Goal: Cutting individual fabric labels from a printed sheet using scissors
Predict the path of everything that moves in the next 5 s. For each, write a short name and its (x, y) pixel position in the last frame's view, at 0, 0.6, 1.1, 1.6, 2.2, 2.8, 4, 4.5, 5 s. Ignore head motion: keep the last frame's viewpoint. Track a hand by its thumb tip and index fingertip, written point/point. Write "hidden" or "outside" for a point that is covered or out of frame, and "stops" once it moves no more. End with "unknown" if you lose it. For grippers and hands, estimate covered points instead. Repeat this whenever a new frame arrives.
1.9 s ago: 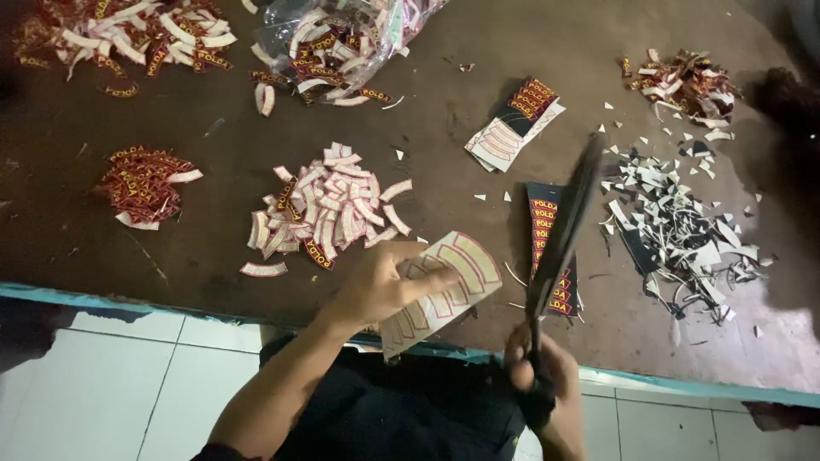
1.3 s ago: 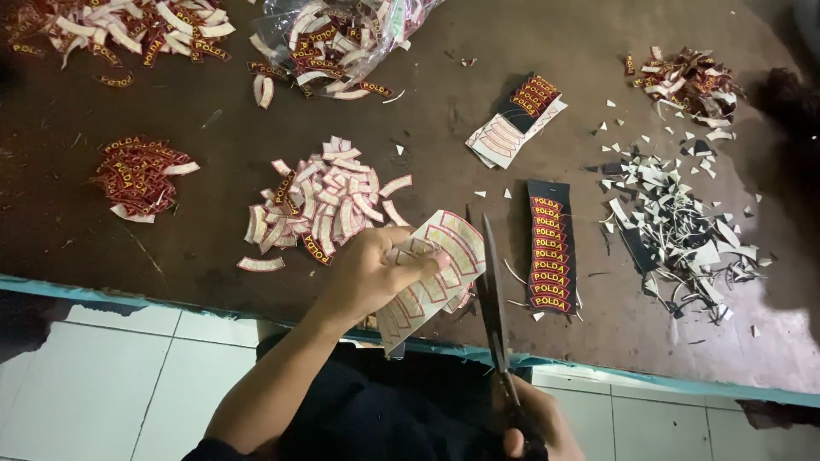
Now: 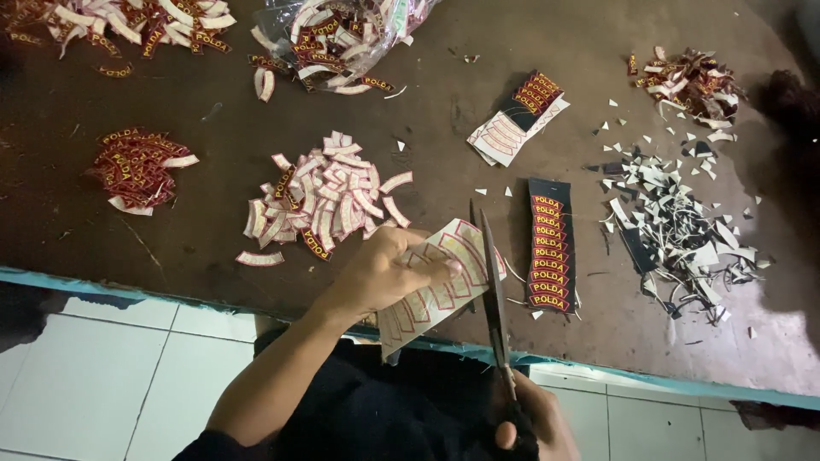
large black-handled scissors: (504, 362) (508, 364) (505, 365) (501, 359) (507, 363) (504, 359) (504, 357) (506, 353) (540, 307)
white-backed sheet of curved fabric labels: (434, 284) (434, 285) (431, 286) (432, 290) (431, 289) (430, 295) (426, 304) (423, 303) (442, 314)
left hand: (456, 273)/(457, 276) (448, 277)/(455, 271) (453, 275)/(456, 272) (468, 282)/(447, 288) (458, 268)/(463, 274) (465, 279)/(465, 282) (460, 283)/(470, 277) (462, 284)/(474, 276) (478, 297)/(491, 281)
right hand: (506, 414)/(495, 410) (505, 415)/(489, 406) (504, 418)/(477, 408) (501, 412)/(498, 411) (506, 410)/(486, 404) (499, 404)/(490, 405) (502, 399)/(490, 401) (494, 392)/(497, 394) (501, 337)/(493, 331)

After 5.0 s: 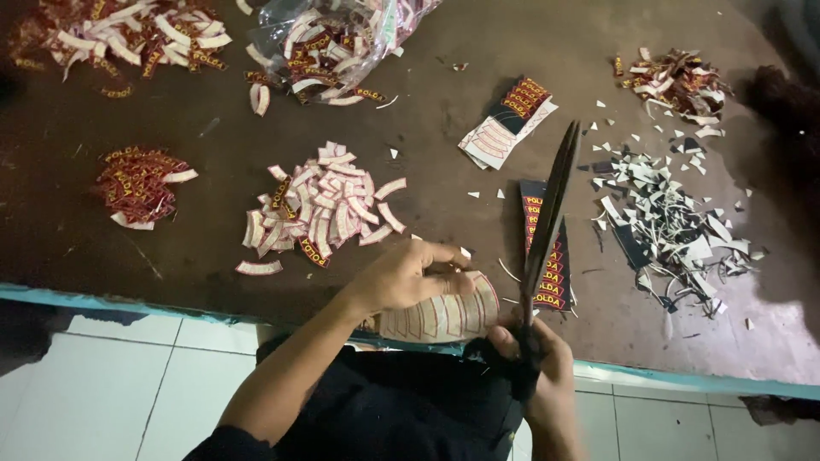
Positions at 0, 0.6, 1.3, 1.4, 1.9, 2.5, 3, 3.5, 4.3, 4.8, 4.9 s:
large black-handled scissors: (529, 301) (528, 318) (497, 361) (497, 361) (496, 363) (497, 362) (503, 362) (501, 359) (506, 357) (496, 356) (495, 355)
white-backed sheet of curved fabric labels: (434, 311) (430, 286) (425, 282) (426, 281) (425, 282) (425, 283) (426, 283) (431, 286) (424, 285) (422, 297) (421, 296)
left hand: (468, 293)/(480, 277) (448, 274)/(440, 290) (441, 263)/(390, 283) (441, 263)/(398, 285) (440, 265)/(412, 287) (443, 266)/(394, 289) (444, 267)/(401, 286) (452, 271)/(403, 295) (448, 274)/(441, 281) (458, 283)/(417, 297) (456, 287)/(425, 300)
right hand: (492, 332)/(486, 327) (525, 383)/(503, 367) (501, 411)/(493, 414) (503, 415)/(496, 415) (504, 416)/(496, 419) (500, 412)/(486, 411) (497, 408)/(500, 414) (505, 411)/(490, 404) (494, 402)/(494, 406) (503, 409)/(488, 408) (501, 410)/(491, 407)

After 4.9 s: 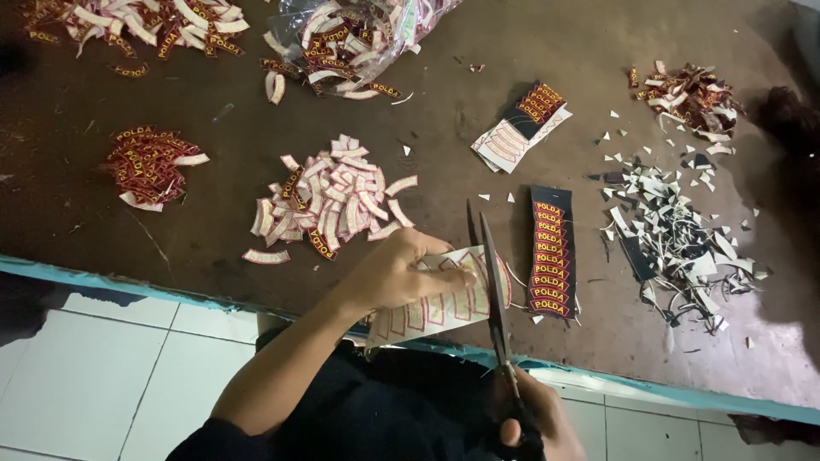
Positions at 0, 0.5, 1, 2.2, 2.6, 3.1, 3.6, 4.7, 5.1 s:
large black-handled scissors: (504, 359) (507, 359) (505, 356) (507, 352) (506, 352) (505, 343) (538, 306) (503, 365) (503, 366)
white-backed sheet of curved fabric labels: (436, 296) (431, 298) (433, 304) (432, 305) (430, 305) (428, 294) (454, 325) (444, 281) (442, 282)
left hand: (472, 289)/(438, 300) (472, 285)/(439, 297) (470, 290)/(467, 296) (481, 288)/(464, 292) (465, 283)/(472, 281) (470, 266)/(475, 267) (490, 320)/(499, 304) (459, 268)/(397, 277) (460, 267)/(394, 276)
right hand: (509, 414)/(495, 410) (504, 407)/(491, 405) (510, 406)/(488, 404) (516, 404)/(510, 363) (508, 399)/(493, 397) (490, 376)/(497, 386) (501, 337)/(507, 346) (512, 417)/(500, 418) (508, 419)/(499, 419)

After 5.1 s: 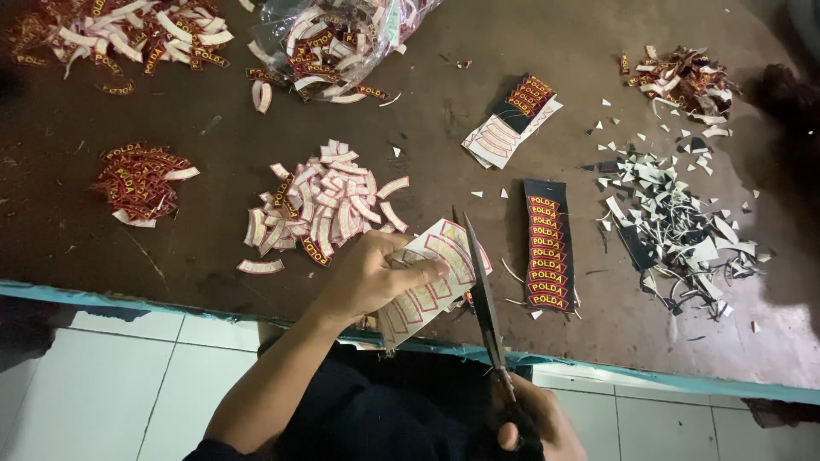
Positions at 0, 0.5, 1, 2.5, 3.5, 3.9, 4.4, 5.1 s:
white-backed sheet of curved fabric labels: (430, 284) (430, 283) (428, 282) (427, 299) (420, 299) stops
left hand: (448, 269)/(382, 281) (439, 275)/(422, 274) (442, 274)/(449, 274) (462, 292)/(455, 292) (452, 292)/(457, 284) (448, 282)/(444, 285) (459, 282)/(462, 282) (454, 279)/(457, 282)
right hand: (504, 419)/(498, 419) (503, 413)/(494, 415) (504, 418)/(482, 409) (504, 408)/(492, 408) (501, 407)/(489, 405) (498, 401)/(493, 408) (499, 397)/(493, 400) (484, 386)/(495, 395)

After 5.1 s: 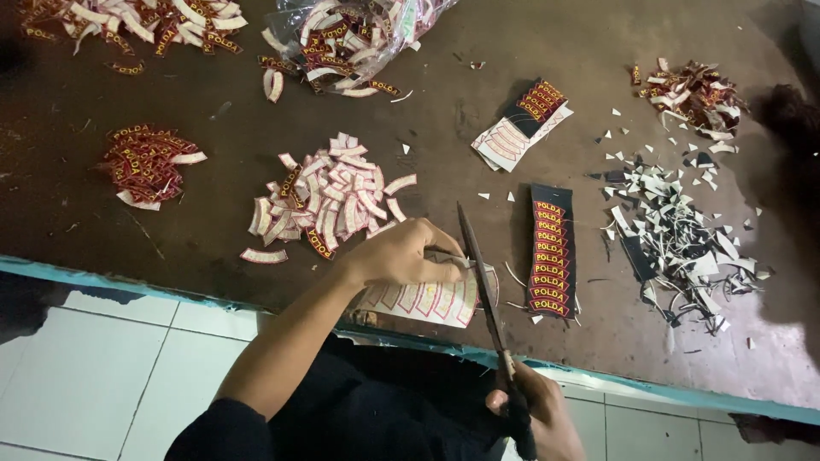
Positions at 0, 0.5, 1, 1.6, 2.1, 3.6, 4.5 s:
large black-handled scissors: (504, 352) (501, 342) (501, 342) (509, 342) (495, 360) (487, 360) (498, 364)
white-backed sheet of curved fabric labels: (423, 292) (426, 280) (429, 283) (429, 281) (436, 261) (445, 266) (444, 266)
left hand: (463, 278)/(465, 281) (452, 277)/(455, 260) (447, 274)/(454, 274) (454, 268)/(454, 277) (453, 245)/(453, 242) (456, 243)/(445, 249) (457, 254)/(458, 247)
right hand: (485, 387)/(495, 396) (489, 379)/(493, 388) (509, 398)/(498, 390) (502, 385)/(507, 390) (500, 414)/(477, 405) (495, 409)/(476, 404) (488, 399)/(493, 413)

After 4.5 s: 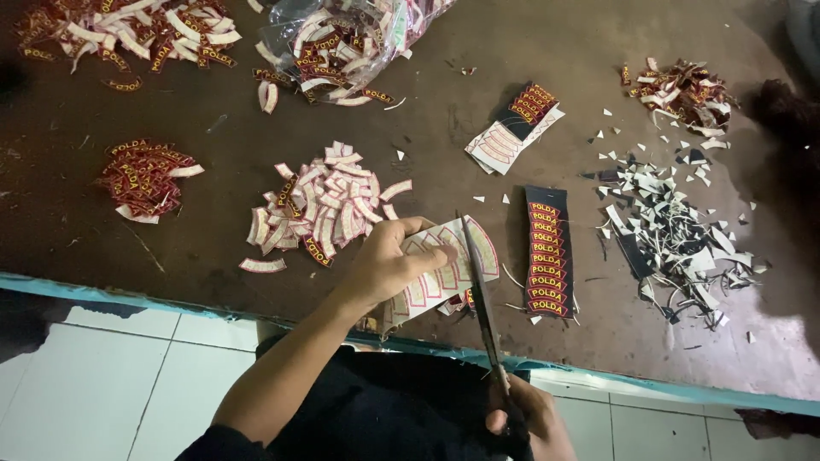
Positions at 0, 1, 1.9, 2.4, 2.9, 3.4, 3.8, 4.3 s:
white-backed sheet of curved fabric labels: (439, 269) (447, 282) (439, 286) (443, 293) (441, 293) stops
left hand: (451, 257)/(452, 250) (472, 273)/(467, 270) (460, 270)/(456, 279) (470, 278)/(463, 285) (466, 276)/(449, 289) (459, 273)/(454, 283) (466, 279)/(471, 278) (460, 272)/(463, 278)
right hand: (487, 400)/(494, 415) (499, 406)/(479, 392) (491, 402)/(490, 406) (514, 408)/(486, 397) (501, 404)/(492, 400) (507, 405)/(494, 406) (510, 406)/(488, 399) (497, 397)/(500, 401)

